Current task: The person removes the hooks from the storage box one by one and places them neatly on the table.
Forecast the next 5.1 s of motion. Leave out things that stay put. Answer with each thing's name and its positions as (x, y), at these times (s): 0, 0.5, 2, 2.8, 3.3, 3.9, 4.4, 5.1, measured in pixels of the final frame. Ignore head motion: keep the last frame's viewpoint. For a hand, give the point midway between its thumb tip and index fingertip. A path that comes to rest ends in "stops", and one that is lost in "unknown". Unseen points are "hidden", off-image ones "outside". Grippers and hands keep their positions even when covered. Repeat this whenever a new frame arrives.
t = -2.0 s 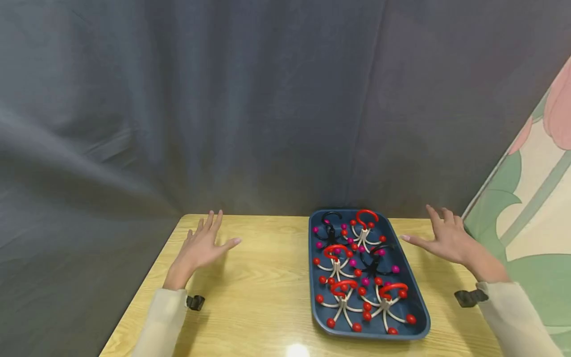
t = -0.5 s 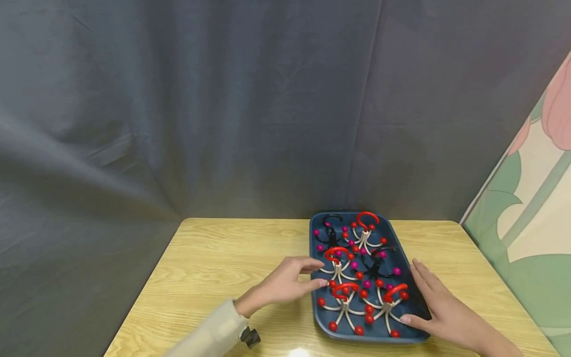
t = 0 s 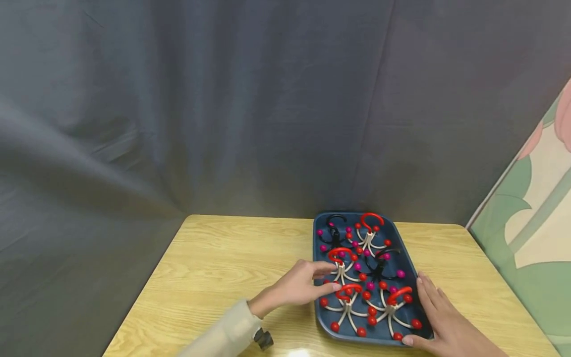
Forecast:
cream claw hook with red ring and red tips: (347, 306) (347, 306) (348, 304) (343, 295) (324, 273) (301, 251) (294, 243) (290, 233)
left hand: (346, 278) (353, 285) (354, 286) (349, 272) (327, 251) (302, 230) (295, 221) (293, 213)

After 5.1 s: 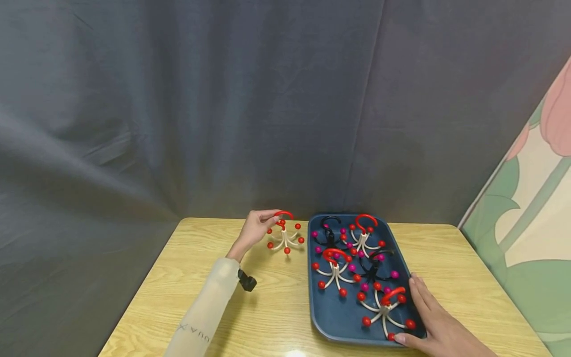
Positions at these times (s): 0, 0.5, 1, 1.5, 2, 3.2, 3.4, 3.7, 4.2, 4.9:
left hand: (288, 215) (284, 214) (285, 214) (283, 208) (304, 209) (393, 284) (395, 291) (398, 295) (401, 299) (399, 295)

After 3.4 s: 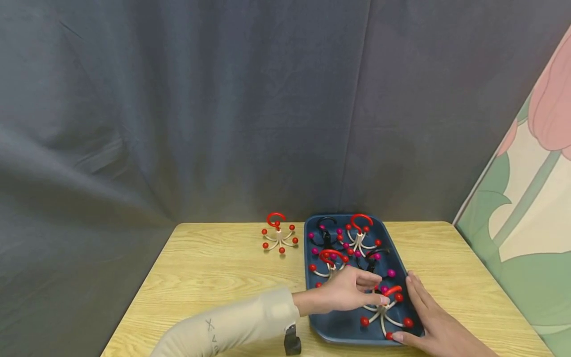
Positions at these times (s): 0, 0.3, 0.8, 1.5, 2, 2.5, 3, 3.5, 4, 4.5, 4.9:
cream claw hook with red ring and red tips: (383, 309) (383, 309) (382, 310) (382, 308) (385, 307) (381, 304) (369, 291) (332, 260) (291, 240) (266, 234) (255, 232)
left hand: (392, 289) (395, 293) (398, 298) (396, 293) (396, 291) (393, 288) (380, 267) (335, 233) (288, 216) (262, 212) (252, 212)

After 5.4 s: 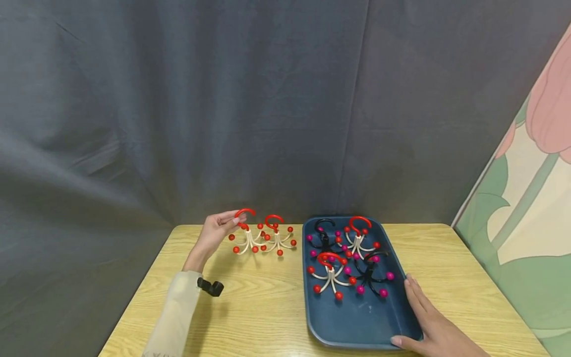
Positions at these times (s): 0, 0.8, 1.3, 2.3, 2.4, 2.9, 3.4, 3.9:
left hand: (248, 216) (250, 215) (250, 217) (247, 216) (248, 215) (293, 232) (324, 253) (332, 259)

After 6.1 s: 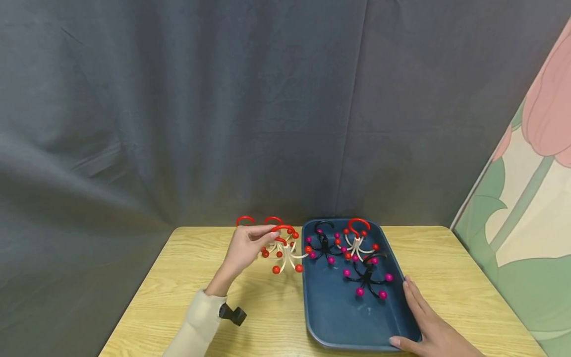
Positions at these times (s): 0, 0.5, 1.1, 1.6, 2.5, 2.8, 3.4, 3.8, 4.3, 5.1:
cream claw hook with red ring and red tips: (286, 251) (279, 258) (280, 262) stops
left hand: (285, 232) (278, 239) (280, 244) (279, 247) (279, 243) (290, 232) (330, 240) (352, 243) (371, 248) (379, 261)

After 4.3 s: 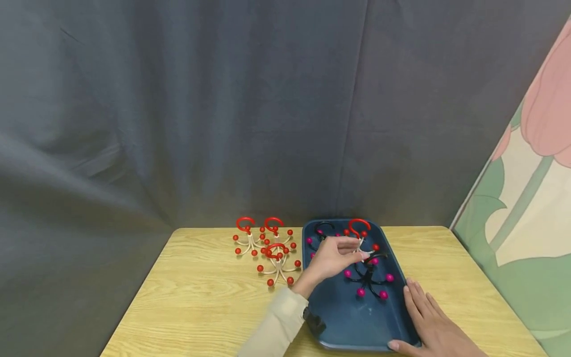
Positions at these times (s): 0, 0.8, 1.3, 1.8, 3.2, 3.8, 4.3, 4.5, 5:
black claw hook with magenta tips: (368, 276) (367, 276) (368, 276) (368, 276) (325, 254) (268, 254) (243, 258) (240, 257) (243, 261)
left hand: (371, 248) (380, 261) (379, 261) (380, 261) (331, 227) (271, 230) (243, 237) (240, 238) (247, 241)

